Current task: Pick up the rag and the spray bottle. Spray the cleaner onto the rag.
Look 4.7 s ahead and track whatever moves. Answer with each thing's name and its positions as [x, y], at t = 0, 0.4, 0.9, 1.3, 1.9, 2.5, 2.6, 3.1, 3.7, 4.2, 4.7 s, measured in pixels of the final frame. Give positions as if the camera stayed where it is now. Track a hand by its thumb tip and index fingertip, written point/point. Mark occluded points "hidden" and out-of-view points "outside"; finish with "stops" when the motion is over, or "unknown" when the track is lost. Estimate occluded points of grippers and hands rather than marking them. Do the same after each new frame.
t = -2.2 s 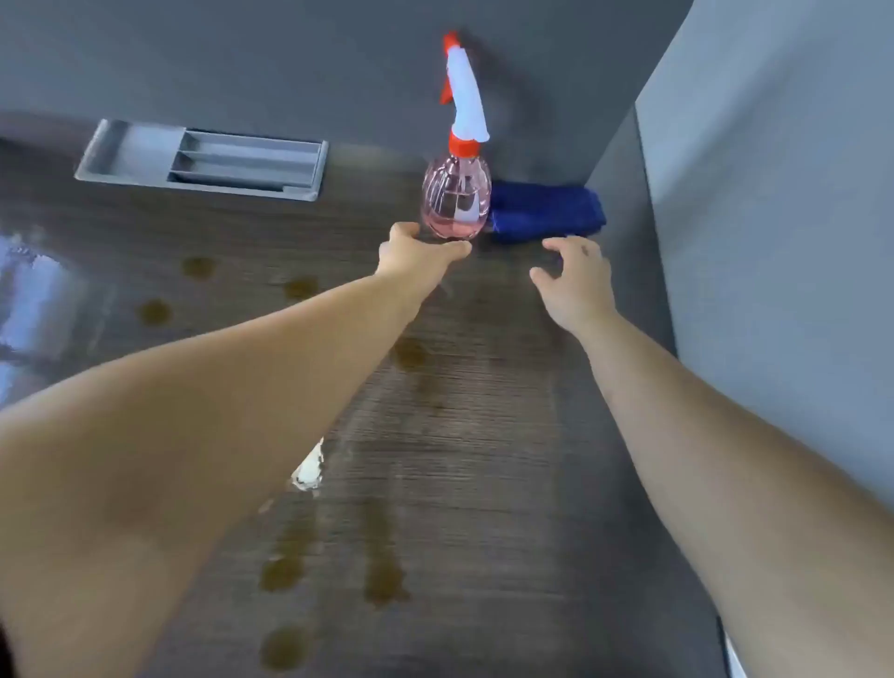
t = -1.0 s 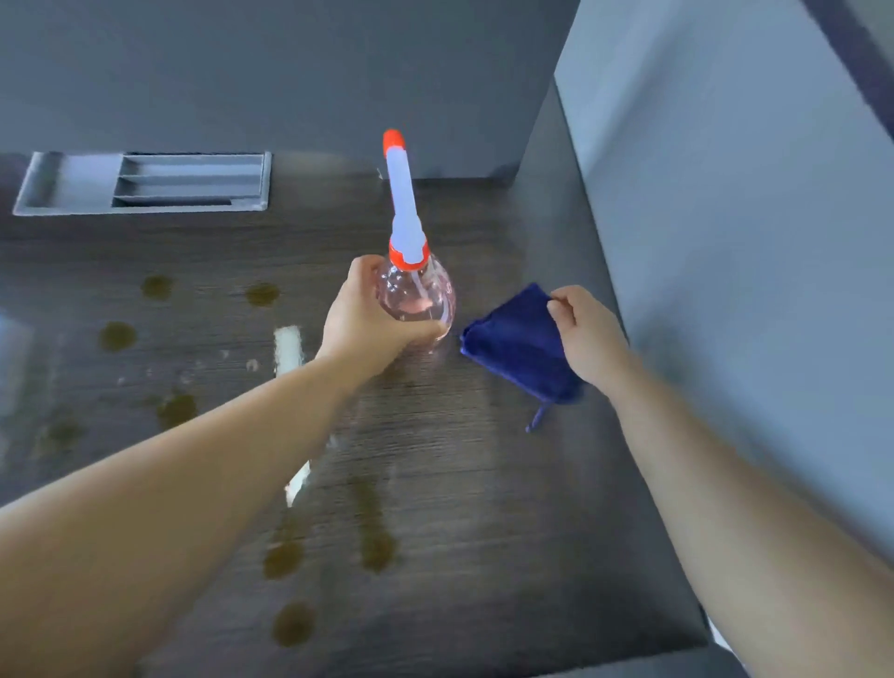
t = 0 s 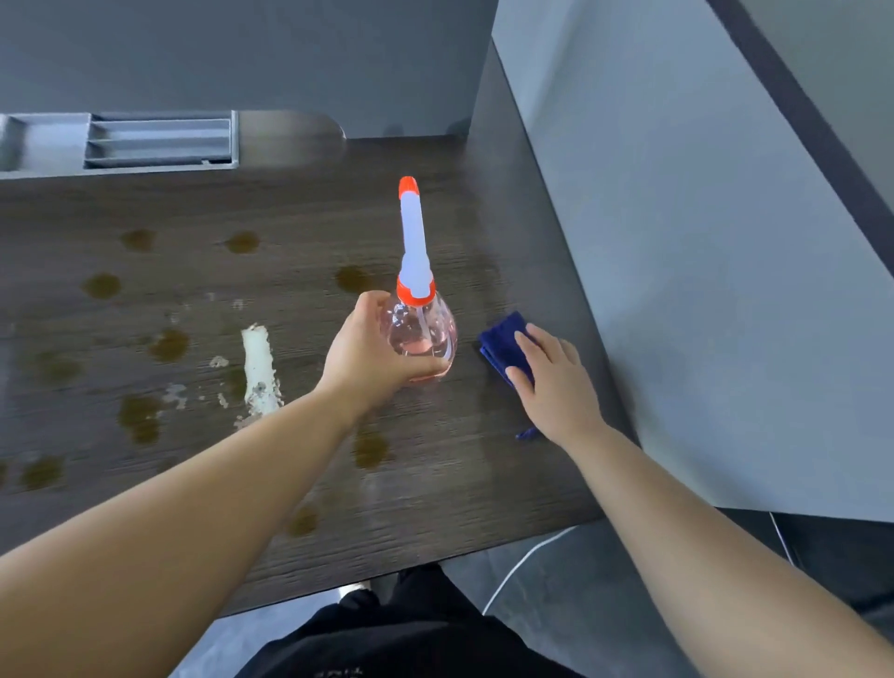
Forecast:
pink spray bottle with white and red trigger: [418, 308] [458, 314] [603, 415] [611, 469] [590, 463] [620, 500] [618, 497] [595, 466] [607, 463] [634, 526] [589, 484]
left hand: [452, 365]/[398, 297] [485, 371]/[438, 304] [560, 436]/[553, 374] [495, 398]/[514, 349] [482, 411]/[493, 355] [468, 438]/[490, 358] stops
right hand: [512, 366]/[519, 332] [521, 353]/[535, 312] [606, 336]/[611, 308] [567, 380]/[567, 354] [545, 391]/[536, 375] [557, 421]/[557, 418] [554, 419]/[555, 418] [533, 392]/[537, 398] [562, 389]/[556, 376] [570, 439]/[581, 451] [537, 402]/[545, 412]

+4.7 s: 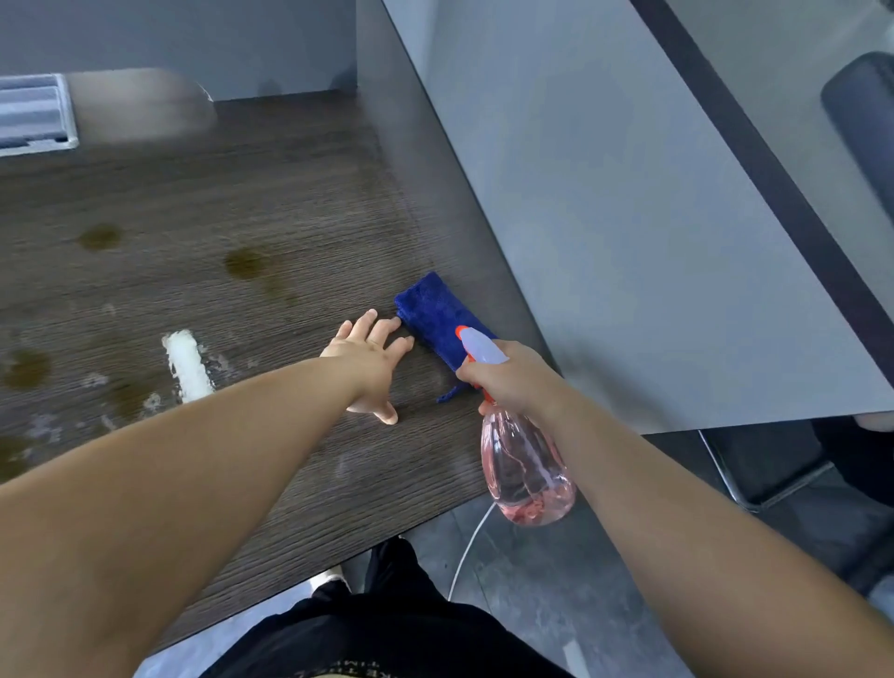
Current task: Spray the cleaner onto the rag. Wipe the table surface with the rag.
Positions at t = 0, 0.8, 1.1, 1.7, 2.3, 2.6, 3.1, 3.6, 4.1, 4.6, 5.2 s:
pink spray bottle with white and red trigger: [517, 438] [506, 413] [513, 407] [561, 477] [522, 282] [495, 238] stops
folded blue rag: [446, 327] [446, 327] [446, 327] [446, 327] [446, 327] [446, 327] [446, 327] [464, 318] [419, 359] [388, 358] [302, 462]
left hand: [399, 418]/[409, 330] [398, 418]/[410, 330] [398, 418]/[409, 329] [399, 417]/[409, 331] [401, 392]/[413, 328] [400, 399]/[414, 329] [399, 399]/[413, 329] [358, 350]/[362, 321] [250, 406]/[235, 351] [236, 422]/[240, 351] [201, 409]/[217, 349]
right hand: [459, 365]/[469, 374] [451, 346]/[458, 351] [463, 339]/[466, 337] [497, 410]/[510, 419] [511, 226]/[524, 206] [486, 189]/[505, 171] [480, 320]/[506, 291] [470, 326]/[468, 309] [392, 374]/[389, 338] [355, 357]/[363, 319] [285, 492]/[262, 460]

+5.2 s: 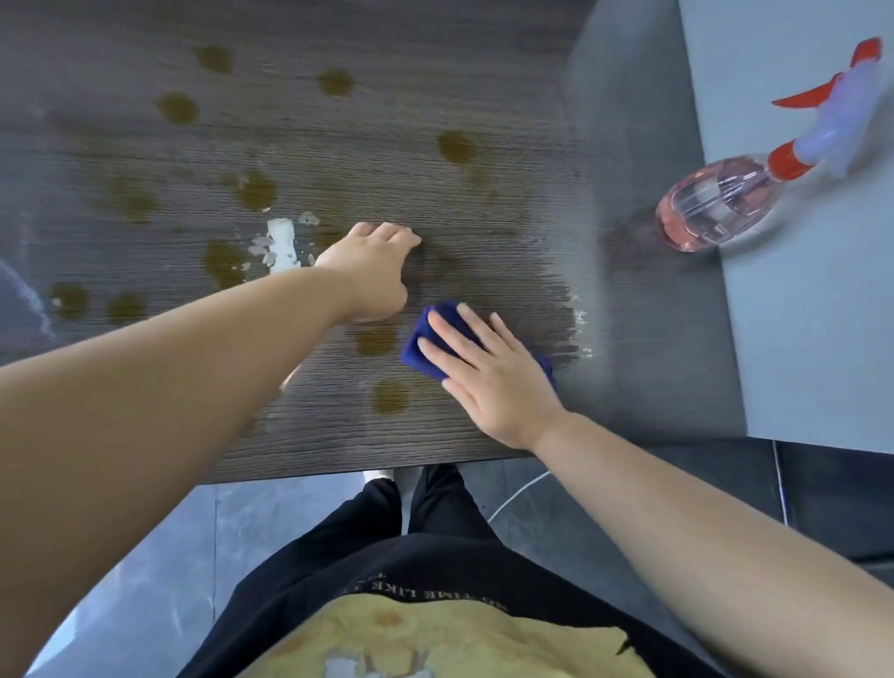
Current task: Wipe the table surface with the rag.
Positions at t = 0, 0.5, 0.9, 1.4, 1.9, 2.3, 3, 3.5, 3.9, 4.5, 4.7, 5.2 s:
folded blue rag: [468, 356] [475, 329] [462, 297] [492, 279] [487, 212] [460, 175] [517, 155] [527, 158] [440, 176] [430, 74] [350, 113] [373, 144]
left hand: [396, 275]/[418, 223] [366, 288]/[388, 248] [367, 291]/[389, 252] [411, 253]/[396, 177] [404, 279]/[391, 179] [405, 276]/[391, 176] [406, 275]/[391, 177] [396, 241]/[384, 177] [335, 230]/[299, 129] [351, 215]/[305, 132] stops
right hand: [447, 379]/[427, 343] [455, 347]/[438, 315] [429, 311]/[427, 271] [470, 297]/[456, 260] [467, 232]/[449, 199] [436, 184]/[426, 142] [503, 171]/[476, 150] [505, 167]/[492, 139] [423, 193]/[400, 169] [401, 73]/[405, 29] [327, 126]/[307, 87] [357, 164]/[332, 132]

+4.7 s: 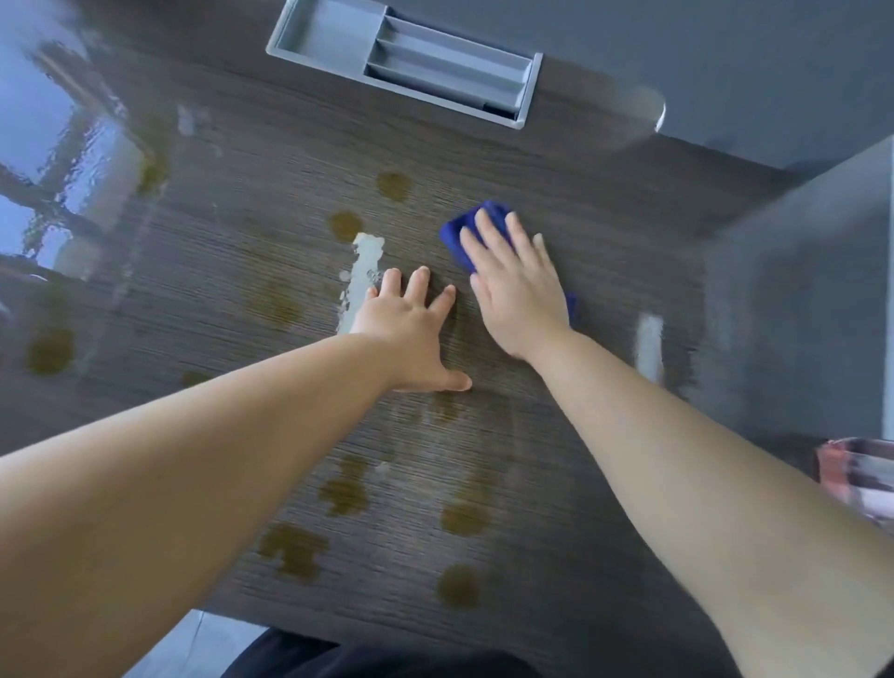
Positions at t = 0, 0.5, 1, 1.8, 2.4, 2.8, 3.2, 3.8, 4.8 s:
folded blue rag: [503, 261] [517, 299] [547, 370] [475, 376] [556, 476] [542, 540] [512, 531] [523, 565] [562, 612]
left hand: [475, 376]/[454, 273] [475, 379]/[455, 275] [446, 357]/[450, 276] [367, 425]/[388, 357] [417, 485]/[430, 411] [419, 521]/[437, 433] [388, 598]/[438, 439] stops
right hand: [478, 272]/[469, 229] [496, 318]/[480, 277] [527, 391]/[507, 352] [444, 379]/[452, 331] [528, 487]/[522, 435] [516, 563]/[504, 508] [478, 547]/[478, 489] [496, 584]/[482, 527] [530, 617]/[539, 559]

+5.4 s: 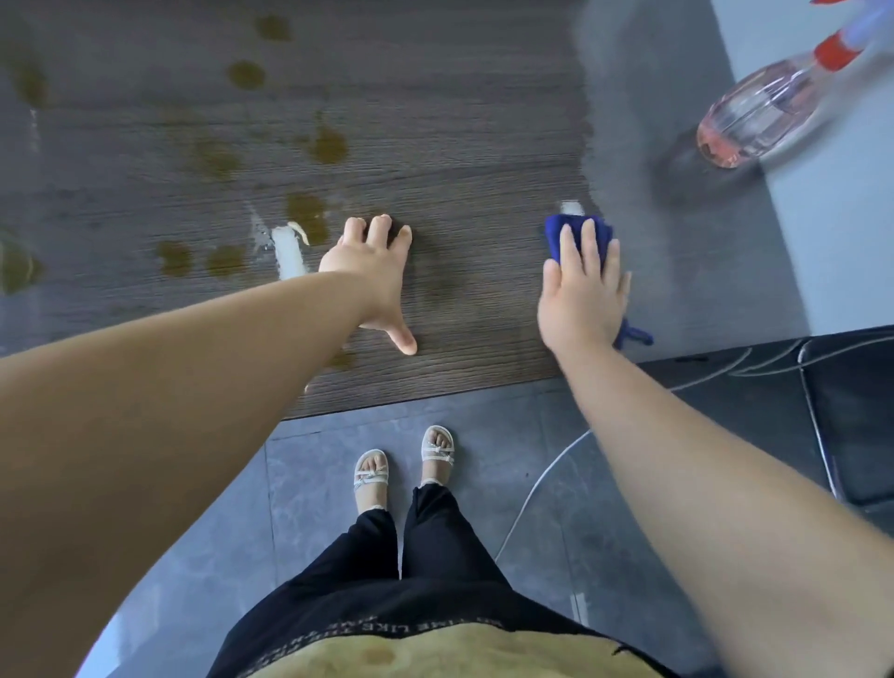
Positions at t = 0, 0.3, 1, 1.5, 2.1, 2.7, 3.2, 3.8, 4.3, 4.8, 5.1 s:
folded blue rag: [583, 270] [495, 311] [481, 266] [412, 276] [326, 331] [378, 333] [395, 289] [418, 223] [395, 204] [381, 208] [389, 201]
left hand: [416, 355]/[406, 221] [417, 352]/[404, 220] [282, 335]/[262, 260] [271, 410]/[247, 272] [269, 405]/[246, 270] [266, 408]/[246, 271] [266, 409]/[246, 272] [269, 406]/[247, 270] [269, 404]/[248, 267] [271, 396]/[249, 274] [253, 286]/[227, 219]
right hand: [555, 261]/[572, 228] [480, 336]/[456, 304] [447, 269]/[451, 225] [375, 284]/[383, 237] [306, 365]/[290, 328] [362, 359]/[341, 332] [379, 315]/[358, 284] [388, 221]/[395, 180] [364, 205]/[371, 161] [339, 211]/[354, 168] [367, 224]/[354, 188]

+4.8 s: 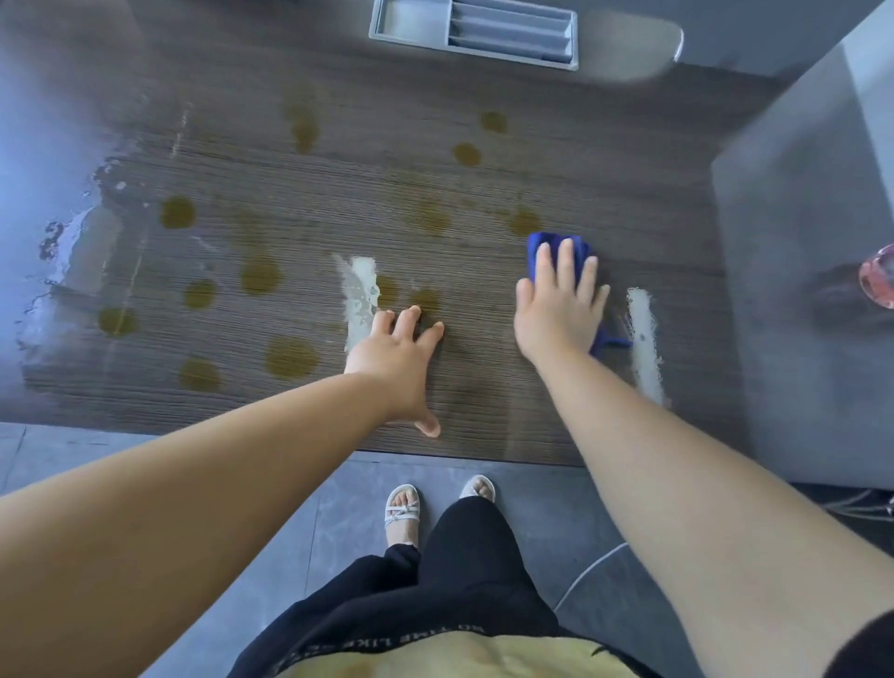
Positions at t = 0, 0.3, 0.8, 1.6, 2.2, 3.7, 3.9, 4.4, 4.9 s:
folded blue rag: [562, 282] [567, 277] [583, 231] [507, 251] [544, 199] [489, 167] [529, 112] [499, 93] [491, 108]
left hand: [442, 431]/[440, 317] [457, 331]/[437, 268] [441, 291]/[400, 193] [442, 292]/[401, 205] [441, 291]/[400, 202] [423, 243]/[387, 151] stops
right hand: [526, 279]/[543, 244] [544, 293]/[534, 260] [563, 242]/[558, 209] [496, 280]/[470, 256] [529, 215]/[511, 194] [480, 186]/[459, 171] [507, 114]/[516, 83] [473, 90]/[486, 63] [465, 117]/[473, 87]

